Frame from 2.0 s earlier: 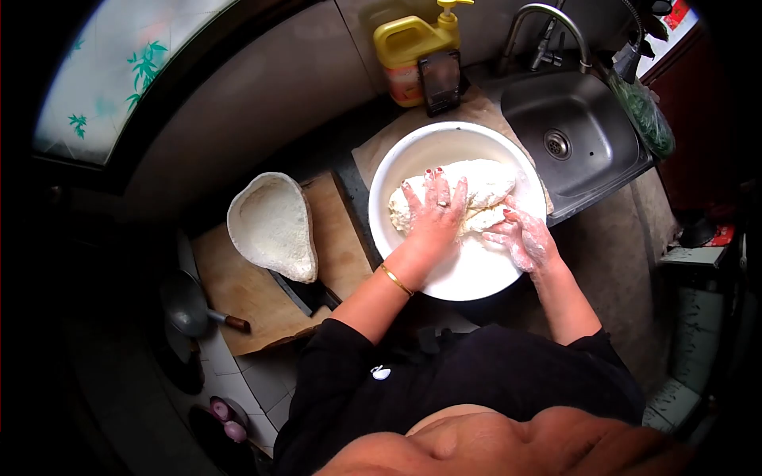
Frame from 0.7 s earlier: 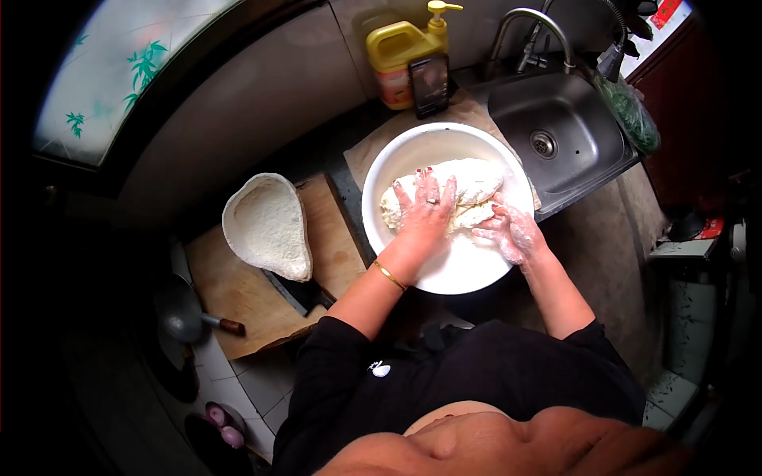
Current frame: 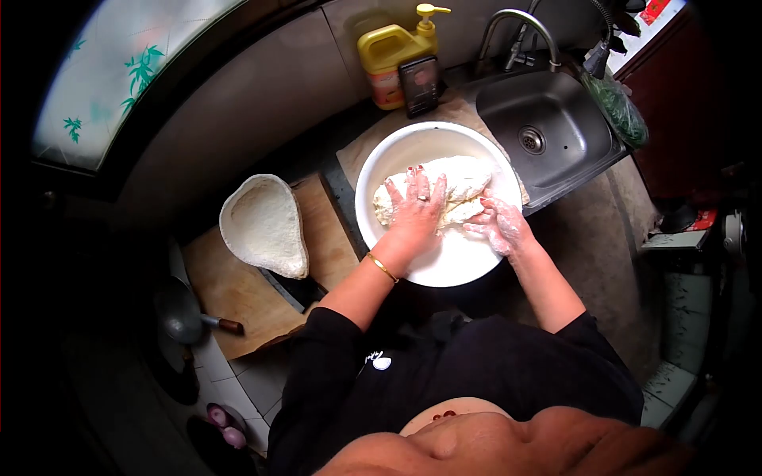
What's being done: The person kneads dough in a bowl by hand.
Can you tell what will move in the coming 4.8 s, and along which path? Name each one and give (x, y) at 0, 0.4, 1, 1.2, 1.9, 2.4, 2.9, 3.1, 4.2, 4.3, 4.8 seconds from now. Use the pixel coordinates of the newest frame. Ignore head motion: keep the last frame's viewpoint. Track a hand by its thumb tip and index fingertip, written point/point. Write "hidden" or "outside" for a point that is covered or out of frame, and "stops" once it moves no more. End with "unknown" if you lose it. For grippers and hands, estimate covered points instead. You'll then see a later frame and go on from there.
lump of white dough: (441, 190) (445, 191) (447, 184) (445, 187) (446, 215) (442, 213) (440, 214) (451, 225) (444, 210) (447, 207) (447, 223)
left hand: (439, 234)/(442, 177) (430, 237)/(443, 177) (437, 202)/(437, 167) (440, 197)/(426, 174) (449, 208)/(430, 185) (440, 201)/(426, 176) (429, 187)/(412, 173) (446, 209)/(422, 175) (432, 189)/(407, 169) (435, 189)/(409, 164) (454, 230)/(425, 194)
right hand: (484, 194)/(471, 193) (475, 199)/(466, 198) (466, 187)/(455, 188) (471, 155)/(456, 163) (407, 187)/(401, 175) (401, 172)/(403, 166) (417, 130)/(416, 146) (422, 174)/(426, 172) (407, 157)/(403, 150) (414, 153)/(411, 140) (441, 219)/(433, 198)

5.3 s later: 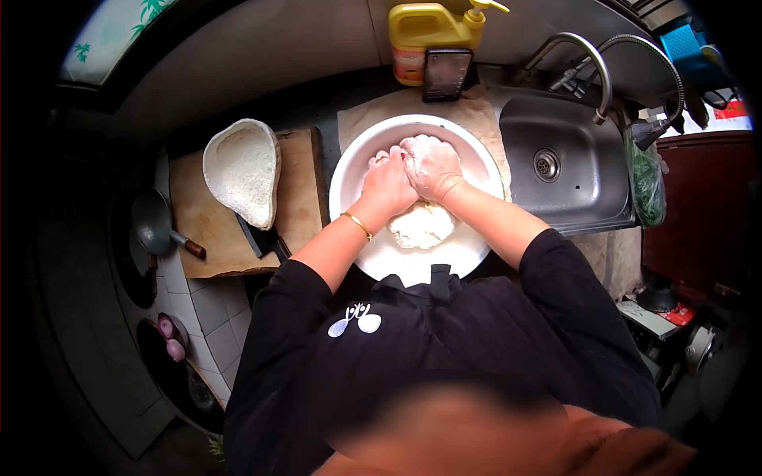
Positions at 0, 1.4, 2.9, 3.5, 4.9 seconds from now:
lump of white dough: (419, 208) (419, 203) (416, 192) (407, 228) (411, 235)
left hand: (419, 179)/(401, 156) (418, 185)/(397, 164) (409, 196)/(395, 155) (408, 252)/(395, 207) (417, 272)/(416, 246)
right hand: (404, 153)/(408, 153) (402, 165)/(406, 163) (402, 157)/(407, 153) (406, 223)/(417, 211) (419, 220)/(417, 204)

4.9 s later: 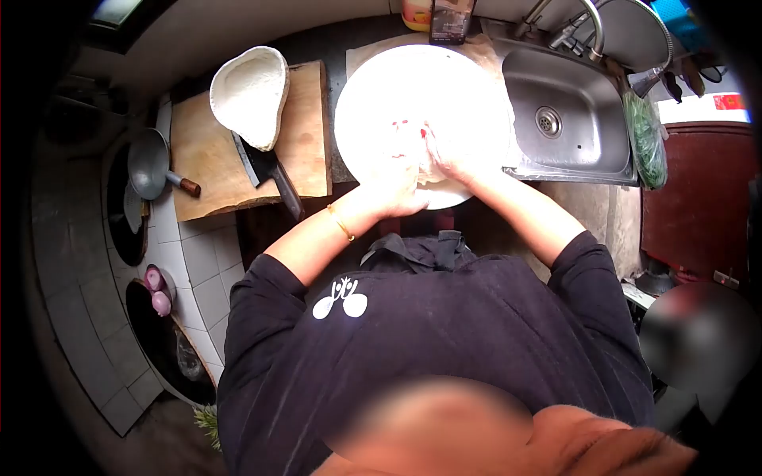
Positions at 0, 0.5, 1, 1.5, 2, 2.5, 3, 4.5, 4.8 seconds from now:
lump of white dough: (417, 152) (421, 125) (428, 137) (409, 140) (414, 130) (412, 132) (408, 142) (411, 135) (420, 121)
left hand: (423, 189)/(422, 163) (414, 149)/(404, 142) (422, 133)/(423, 141) (382, 98)/(391, 97) (394, 85)/(383, 80) (379, 73)/(393, 72) (412, 121)/(395, 101) (431, 133)/(403, 108) (428, 92)/(405, 72)
right hand: (425, 140)/(423, 127) (423, 83)/(419, 77) (475, 87)/(481, 74) (403, 126)/(407, 110) (391, 92)/(395, 82) (429, 55)/(441, 42) (399, 145)/(403, 124) (395, 153)/(396, 140) (396, 111)/(396, 101)

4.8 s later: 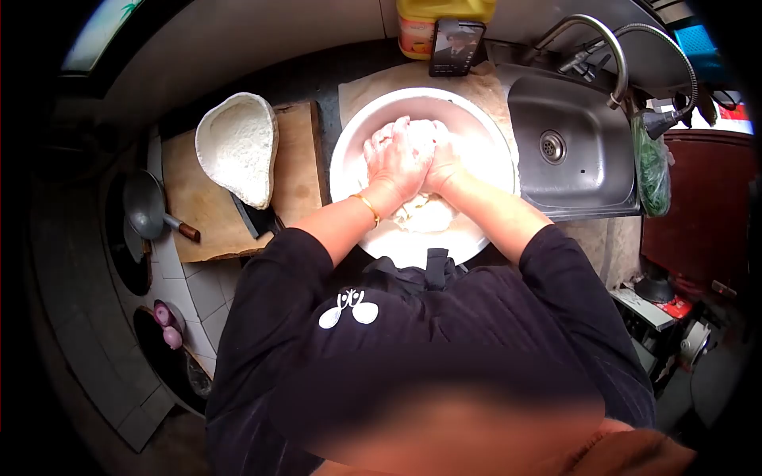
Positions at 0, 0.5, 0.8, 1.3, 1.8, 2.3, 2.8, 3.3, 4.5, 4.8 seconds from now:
lump of white dough: (420, 190) (424, 211) (404, 210) stops
left hand: (428, 145)/(403, 119) (411, 164)/(402, 150) (415, 194)/(409, 197) (420, 173)/(414, 179) (441, 180)/(455, 169) (444, 171)/(452, 163) (440, 169)/(457, 167) (421, 154)/(451, 153) (423, 141)/(436, 145) (422, 168)/(437, 166)
right hand: (394, 159)/(394, 145) (458, 115)/(443, 115) (424, 144)/(420, 153) (465, 130)/(438, 130) (459, 132)/(444, 139) (476, 145)/(439, 132) (483, 172)/(455, 154) (426, 169)/(418, 162) (420, 171)/(410, 166) (416, 158)/(415, 156)

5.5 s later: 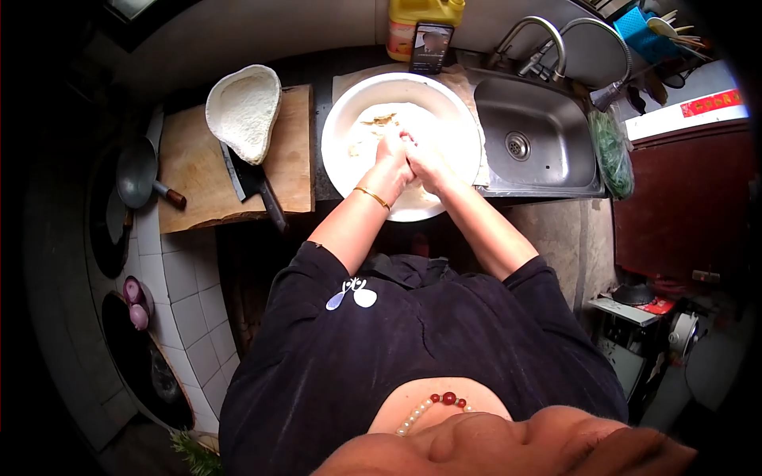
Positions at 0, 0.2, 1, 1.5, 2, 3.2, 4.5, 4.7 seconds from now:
left hand: (402, 127)/(412, 131) (402, 130)/(411, 135) (403, 116)/(429, 111) (386, 107)/(412, 107) (403, 135)/(407, 134) (414, 140)/(428, 140) (409, 127)/(416, 137) (422, 137)/(429, 141)
right hand: (402, 143)/(393, 139) (406, 144)/(396, 142) (408, 116)/(407, 117) (388, 164)/(396, 131) (408, 181)/(405, 158) (412, 186)/(414, 183) (405, 190)/(406, 189) (417, 187)/(417, 186)

